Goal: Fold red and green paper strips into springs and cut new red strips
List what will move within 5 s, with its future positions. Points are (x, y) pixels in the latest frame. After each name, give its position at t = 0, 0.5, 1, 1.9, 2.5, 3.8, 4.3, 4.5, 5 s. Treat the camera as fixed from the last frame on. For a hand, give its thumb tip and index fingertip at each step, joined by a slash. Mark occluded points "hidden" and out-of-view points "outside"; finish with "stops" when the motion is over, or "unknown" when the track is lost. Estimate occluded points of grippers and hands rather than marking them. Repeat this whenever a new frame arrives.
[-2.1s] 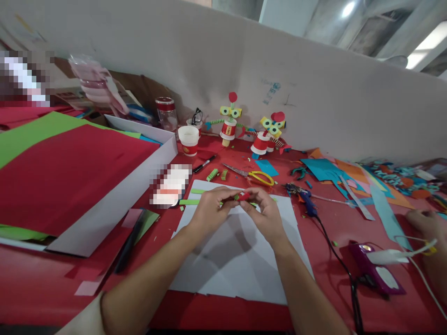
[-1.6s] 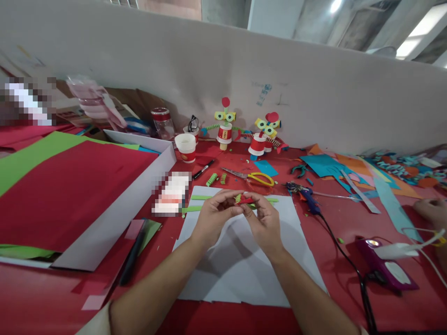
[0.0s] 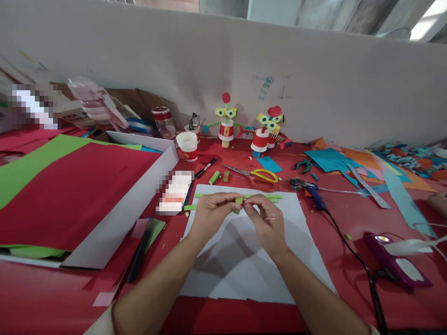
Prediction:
right hand: (246, 204)/(244, 205) (245, 205)/(244, 194) (247, 206)/(244, 196) (246, 204)/(244, 198) (245, 205)/(246, 200) (246, 205)/(241, 195) (246, 203)/(239, 202) (246, 201)/(241, 201) (244, 201)/(246, 195)

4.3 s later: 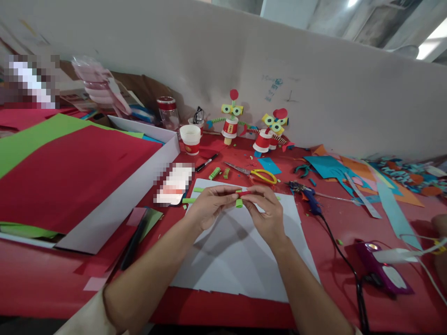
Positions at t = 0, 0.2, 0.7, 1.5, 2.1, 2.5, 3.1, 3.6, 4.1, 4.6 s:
right hand: (246, 200)/(239, 198) (246, 198)/(242, 198) (244, 198)/(247, 193) (244, 198)/(243, 195) (240, 200)/(242, 195) (238, 204)/(239, 196) (246, 199)/(244, 197) stops

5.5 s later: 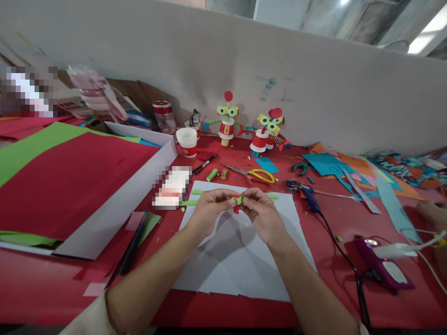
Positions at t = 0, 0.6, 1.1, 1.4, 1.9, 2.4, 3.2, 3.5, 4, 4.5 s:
left hand: (239, 201)/(239, 194) (234, 194)/(233, 190) (234, 193)/(235, 190) (237, 196)/(239, 190) (240, 202)/(243, 190) (238, 200)/(240, 190) (240, 202)/(237, 188) (240, 201)/(237, 187) (237, 197)/(237, 189) (236, 197)/(237, 191)
right hand: (244, 198)/(248, 195) (239, 205)/(230, 201) (242, 202)/(235, 200) (242, 199)/(239, 198) (241, 198)/(243, 196) (241, 199)/(243, 200) (241, 201)/(242, 192) (240, 201)/(242, 192) (239, 202)/(240, 190) (242, 203)/(240, 199)

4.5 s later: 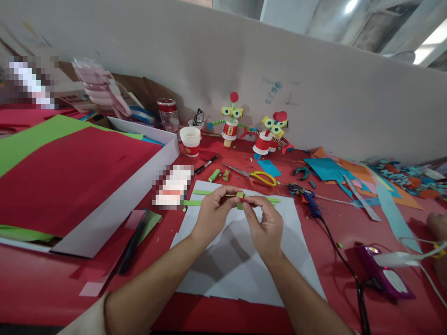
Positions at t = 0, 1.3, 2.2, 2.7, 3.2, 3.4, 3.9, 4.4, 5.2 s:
red and green folded paper spring: (240, 197) (240, 198) (227, 185) (221, 179) (219, 175) (223, 177) stops
scissors with yellow and red handles: (252, 176) (252, 176) (252, 176) (247, 174) (256, 187) (261, 196) (255, 199) (253, 202) (264, 193)
left hand: (240, 199)/(241, 193) (243, 202)/(242, 194) (230, 188)/(228, 184) (223, 182)/(219, 178) (220, 180)/(217, 177) (224, 180)/(221, 178) stops
right hand: (245, 205)/(244, 202) (247, 204)/(245, 202) (260, 190)/(253, 185) (265, 185)/(255, 170) unknown

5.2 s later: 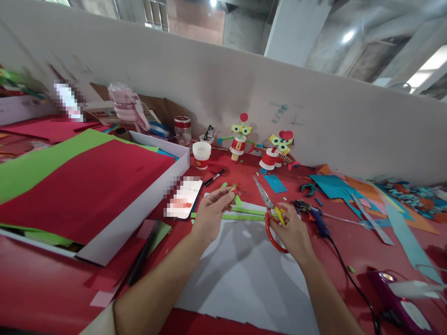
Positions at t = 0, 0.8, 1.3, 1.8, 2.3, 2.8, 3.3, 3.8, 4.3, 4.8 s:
red and green folded paper spring: (234, 189) (246, 206) (244, 207) (235, 195) (233, 192) stops
scissors with yellow and red handles: (271, 208) (264, 201) stops
blue hot glue gun: (314, 215) (314, 215) (314, 215) (314, 214) (309, 200) (278, 224) (268, 238) (250, 246) (252, 244) (310, 207)
left hand: (234, 193)/(233, 190) (247, 210)/(248, 201) (248, 211)/(245, 204) (236, 198)/(233, 191) (233, 196)/(230, 191) (233, 196)/(230, 189) (234, 198)/(231, 189) (234, 198)/(230, 189) (232, 195)/(229, 188) (234, 196)/(232, 193)
right hand: (270, 216)/(274, 204) (245, 212)/(244, 204) (245, 212)/(242, 208) (315, 222)/(317, 222) (302, 208)/(303, 207) (268, 234)/(272, 225) (264, 246)/(271, 230) (263, 251)/(260, 238) (264, 252)/(261, 237) (303, 205)/(307, 215)

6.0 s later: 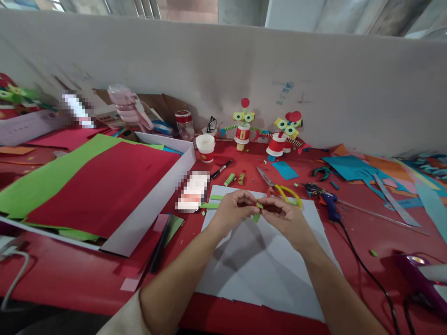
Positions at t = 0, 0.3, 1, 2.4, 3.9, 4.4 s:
left hand: (262, 210)/(258, 204) (260, 211)/(260, 206) (259, 206)/(257, 195) (264, 208)/(257, 200) (266, 211)/(264, 192) (262, 207)/(262, 199)
right hand: (261, 211)/(258, 202) (259, 214)/(258, 207) (264, 209)/(265, 205) (263, 209)/(268, 205) (265, 208)/(265, 201) (263, 210)/(263, 209)

